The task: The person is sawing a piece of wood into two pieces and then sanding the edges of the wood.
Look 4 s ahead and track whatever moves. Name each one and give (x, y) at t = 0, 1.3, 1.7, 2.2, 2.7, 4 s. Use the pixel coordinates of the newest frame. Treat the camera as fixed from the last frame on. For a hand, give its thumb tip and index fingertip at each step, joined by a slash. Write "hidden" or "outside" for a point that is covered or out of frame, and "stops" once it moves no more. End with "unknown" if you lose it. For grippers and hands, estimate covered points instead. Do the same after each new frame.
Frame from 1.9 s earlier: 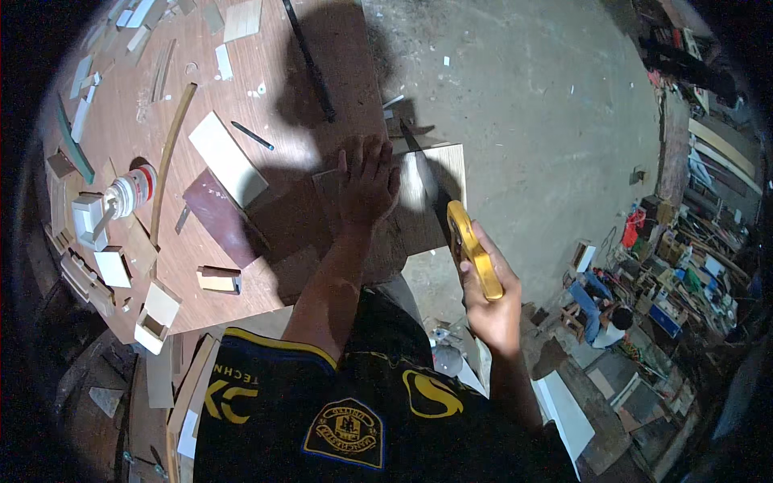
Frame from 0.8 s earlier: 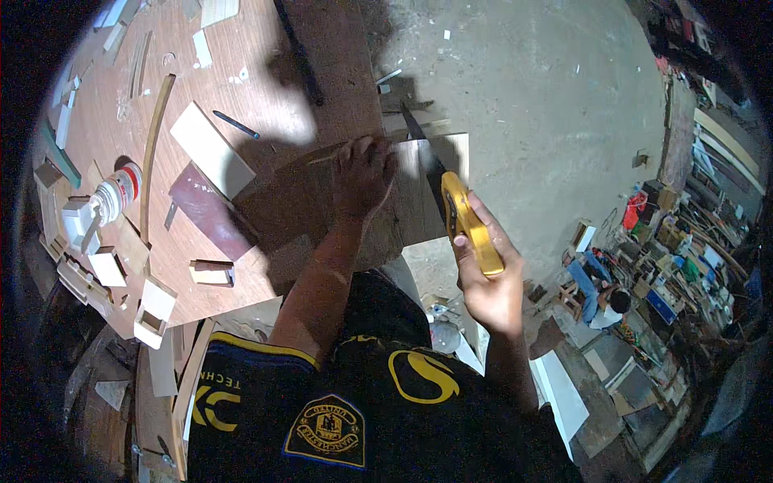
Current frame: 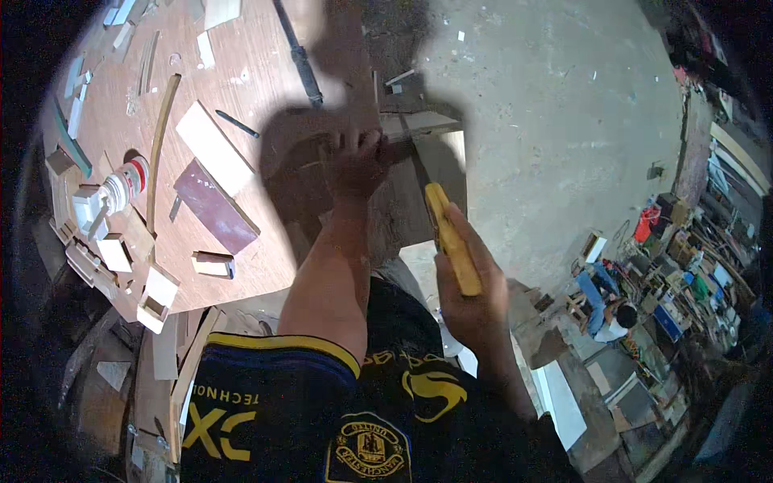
hand saw with yellow handle: (435, 196) (455, 243) (430, 195) (445, 232) (436, 196) (436, 213)
right hand: (451, 259)/(457, 215) (453, 316)/(470, 270) (435, 272)/(449, 236) (451, 299)/(467, 257) (443, 271)/(464, 225) (459, 288)/(467, 249)

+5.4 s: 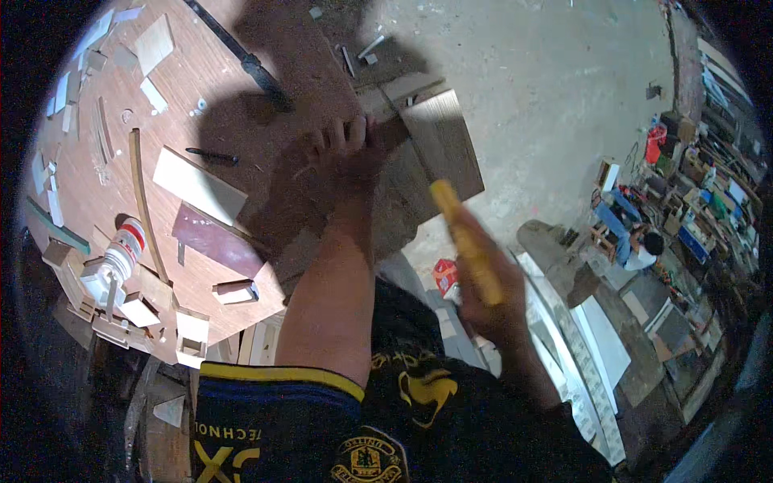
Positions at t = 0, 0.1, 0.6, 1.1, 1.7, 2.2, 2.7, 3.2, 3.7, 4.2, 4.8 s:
hand saw with yellow handle: (441, 192) (445, 186) (450, 218) (476, 218) (445, 187) (473, 231) (471, 215) (442, 195) (460, 208) (484, 228) (444, 178)
left hand: (365, 116)/(352, 122) (370, 122)/(356, 126) (371, 132)/(359, 128) (369, 133)/(357, 126) (368, 118)/(349, 116) (370, 125)/(353, 117) (368, 128)/(353, 122) (369, 124)/(354, 120) (368, 127)/(355, 129) (369, 114)/(357, 118) (367, 117)/(356, 120)
right hand: (477, 275)/(480, 226) (468, 265)/(471, 221) (486, 275)/(488, 229) (492, 279)/(496, 235) (482, 256)/(482, 208) (493, 298)/(497, 249) (492, 277)/(497, 233) (468, 261)/(473, 213) (490, 277)/(493, 233) (501, 284)/(508, 239) (462, 240)/(462, 190)

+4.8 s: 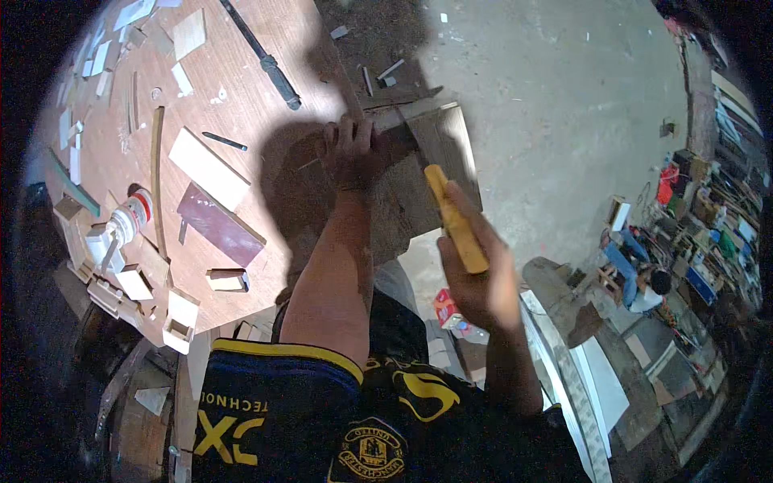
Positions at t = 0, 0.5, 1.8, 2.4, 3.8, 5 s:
left hand: (375, 125)/(366, 127) (368, 119)/(358, 118) (448, 251)/(448, 228) (441, 199)/(422, 161) (388, 142)/(378, 127) (396, 149)/(389, 138)
right hand: (447, 239)/(451, 189) (436, 238)/(445, 182) (455, 225)/(462, 178) (443, 232)/(454, 181) (437, 231)/(443, 184) (455, 247)/(458, 196)

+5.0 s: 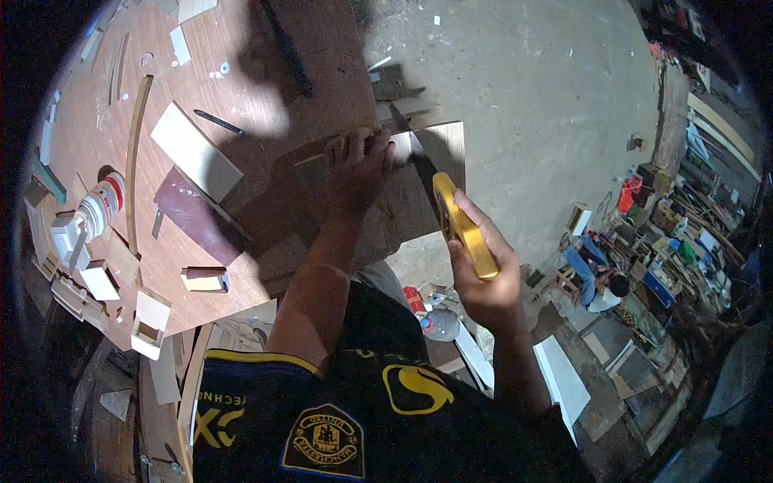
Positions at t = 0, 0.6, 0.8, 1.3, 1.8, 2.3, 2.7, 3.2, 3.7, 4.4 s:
hand saw with yellow handle: (440, 187) (461, 232) (444, 204) (453, 231) (446, 208) (428, 187) (425, 186) (461, 247) (453, 232) (452, 250)
left hand: (387, 148)/(381, 136) (376, 142)/(369, 131) (380, 147)/(372, 136) (380, 150)/(373, 137) (382, 153)/(377, 140) (379, 153)/(373, 134) (384, 163)/(367, 136) (372, 170)/(361, 134) (374, 173)/(364, 137) (372, 167)/(362, 133)
right hand: (462, 250)/(467, 202) (488, 286)/(490, 244) (470, 268)/(475, 224) (478, 279)/(481, 238) (474, 265)/(477, 224) (443, 231)/(446, 190) (439, 227)/(441, 185) (478, 303)/(488, 256) (463, 298)/(468, 259) (468, 298)/(471, 261)

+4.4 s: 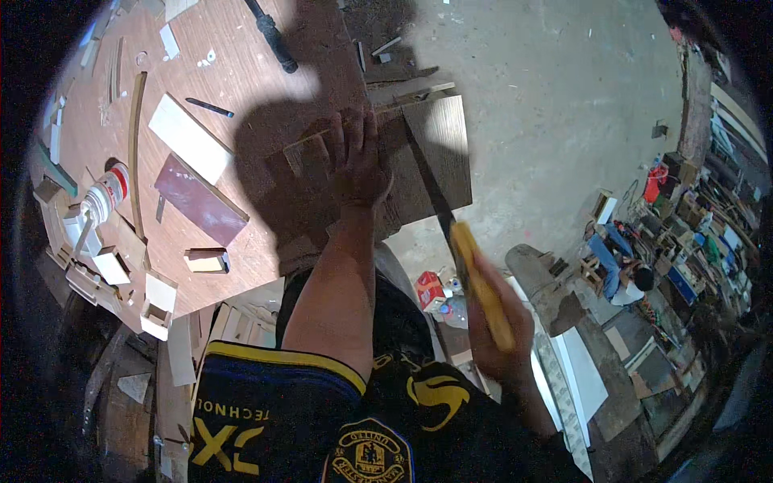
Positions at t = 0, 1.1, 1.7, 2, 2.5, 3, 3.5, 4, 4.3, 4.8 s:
hand saw with yellow handle: (457, 231) (457, 205) (441, 216) (469, 220) (455, 202) (449, 194) (472, 234) (464, 205) (448, 171) (435, 165)
left hand: (383, 144)/(372, 109) (382, 149)/(376, 116) (382, 140)/(368, 106) (384, 138)/(371, 104) (388, 144)/(375, 113) (387, 143)/(374, 115) (393, 140)/(381, 109) (399, 143)/(383, 111) (402, 140)/(385, 109) (385, 137)/(369, 110)
right hand: (472, 286)/(477, 244) (480, 267)/(484, 225) (445, 301)/(457, 244) (481, 294)/(494, 241) (485, 267)/(488, 220) (477, 269)/(480, 222) (488, 292)/(496, 249) (476, 264)/(485, 221) (458, 222)/(465, 177) (447, 210)/(452, 166)

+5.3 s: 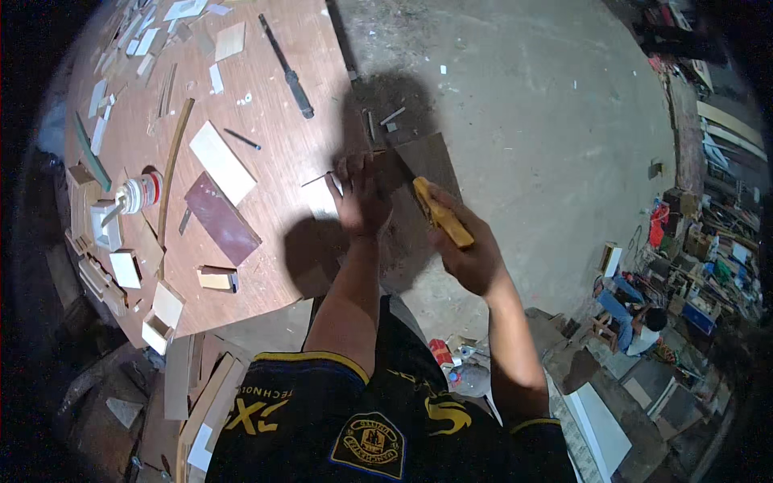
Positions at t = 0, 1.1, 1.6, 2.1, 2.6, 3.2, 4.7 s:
hand saw with yellow handle: (420, 191) (424, 193) (434, 196) (431, 203) (416, 167) (425, 182) (445, 233)
thin wood-grain board: (383, 204) (391, 205) (398, 209) (393, 210) stops
left hand: (379, 181)/(368, 158) (401, 179)/(384, 152) (399, 178)/(391, 157) (397, 183)/(389, 161) (398, 185)/(388, 158) (400, 180)/(389, 158) (386, 191)/(379, 165)
right hand: (434, 229)/(433, 188) (440, 231)/(452, 190) (451, 237)/(454, 209) (447, 245)/(447, 227) (434, 178)/(430, 158) (437, 220)/(437, 197) (465, 290)/(462, 265)

